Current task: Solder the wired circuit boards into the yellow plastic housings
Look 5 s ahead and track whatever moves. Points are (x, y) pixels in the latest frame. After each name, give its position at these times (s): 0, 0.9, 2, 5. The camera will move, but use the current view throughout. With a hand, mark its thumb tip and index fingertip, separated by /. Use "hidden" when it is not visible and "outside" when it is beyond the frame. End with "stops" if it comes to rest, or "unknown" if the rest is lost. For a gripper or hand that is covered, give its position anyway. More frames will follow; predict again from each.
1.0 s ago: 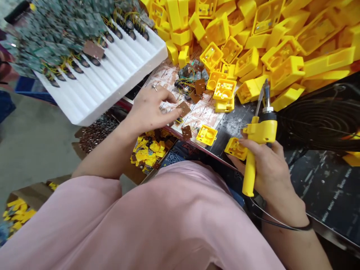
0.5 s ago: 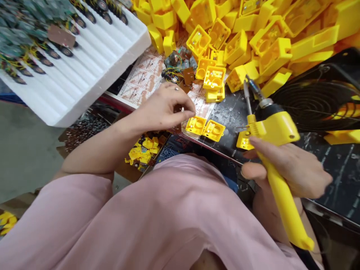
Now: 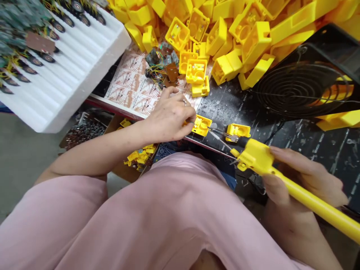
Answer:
yellow soldering gun: (239, 139) (229, 154) (245, 145) (182, 90)
left hand: (191, 120)/(188, 124) (191, 122)/(188, 125) (190, 112)/(191, 116) unknown

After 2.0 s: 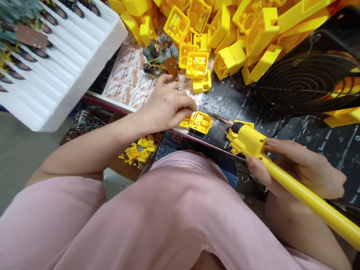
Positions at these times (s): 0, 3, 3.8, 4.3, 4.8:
yellow soldering gun: (250, 143) (182, 85) (218, 94) (221, 99) (227, 100)
yellow plastic housing: (197, 65) (197, 65) (198, 117) (199, 119) (201, 119)
right hand: (240, 156)/(262, 139) (171, 112)/(163, 99) (192, 134)/(195, 108) (195, 129)/(197, 108) (200, 128)/(202, 108)

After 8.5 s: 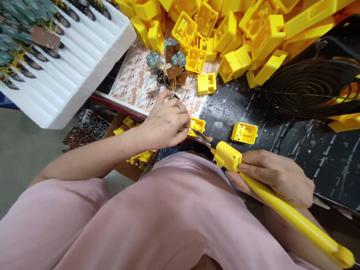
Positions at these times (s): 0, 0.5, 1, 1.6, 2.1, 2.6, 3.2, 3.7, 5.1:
yellow soldering gun: (228, 157) (248, 153) (263, 99) (234, 50) (229, 66) (223, 72) (246, 88) (241, 138) (247, 133)
yellow plastic housing: (206, 83) (206, 83) (206, 83) (211, 92) (212, 95) (210, 100) (205, 109) stops
left hand: (187, 123)/(183, 128) (187, 124)/(183, 128) (189, 126)/(185, 126) (182, 81)/(183, 83) (177, 86)/(179, 85) (188, 98)/(189, 102) (194, 104)/(194, 106) (198, 102)/(197, 104) (198, 99)/(199, 100)
right hand: (228, 166)/(237, 172) (261, 181)/(251, 167) (232, 128)/(228, 110) (211, 91)/(205, 78) (208, 105)/(207, 88) (207, 110)/(206, 94) (210, 123)/(213, 107) (238, 151)/(257, 135) (246, 147)/(279, 126)

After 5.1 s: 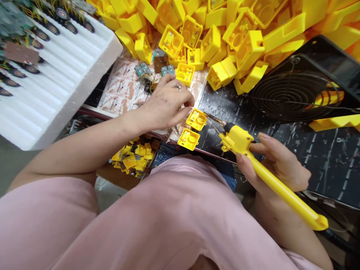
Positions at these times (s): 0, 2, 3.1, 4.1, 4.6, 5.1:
yellow soldering gun: (238, 141) (221, 149) (262, 126) (221, 125) (226, 122) (244, 147)
yellow plastic housing: (235, 140) (235, 140) (235, 138) (196, 141) (189, 135) (189, 135)
left hand: (190, 107)/(191, 108) (191, 115)/(186, 120) (183, 129)/(181, 125) (153, 110)/(152, 112) (160, 124)/(168, 120) (166, 126)/(170, 126)
right hand: (239, 152)/(266, 136) (222, 163)/(227, 166) (226, 147)/(234, 137) (193, 151)/(198, 137) (194, 145)/(200, 131) (236, 176)/(271, 138)

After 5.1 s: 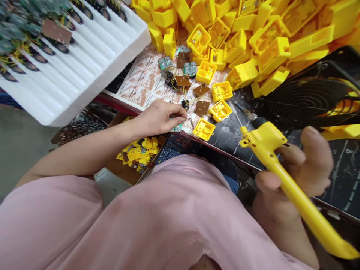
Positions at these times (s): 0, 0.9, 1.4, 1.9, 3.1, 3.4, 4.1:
yellow soldering gun: (265, 141) (252, 152) (247, 156) hidden (248, 153) (239, 157) (261, 146)
left hand: (182, 119)/(184, 121) (198, 120)/(194, 121) (199, 119)/(194, 121) (198, 119)/(196, 122) (192, 127)/(187, 128) stops

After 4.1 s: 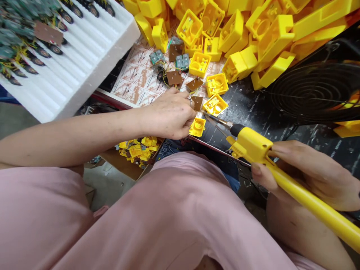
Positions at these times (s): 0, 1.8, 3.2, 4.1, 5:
yellow soldering gun: (252, 146) (256, 107) (210, 93) (220, 91) hidden
yellow plastic housing: (215, 105) (215, 105) (230, 109) (231, 109) hidden
left hand: (186, 124)/(180, 125) (166, 91)/(180, 78) (154, 65)/(162, 61) (178, 89)/(189, 72) (112, 150)/(111, 145)
right hand: (247, 157)/(268, 144) (216, 128)/(216, 118) (182, 121)/(191, 106) (185, 123)/(197, 102) unknown

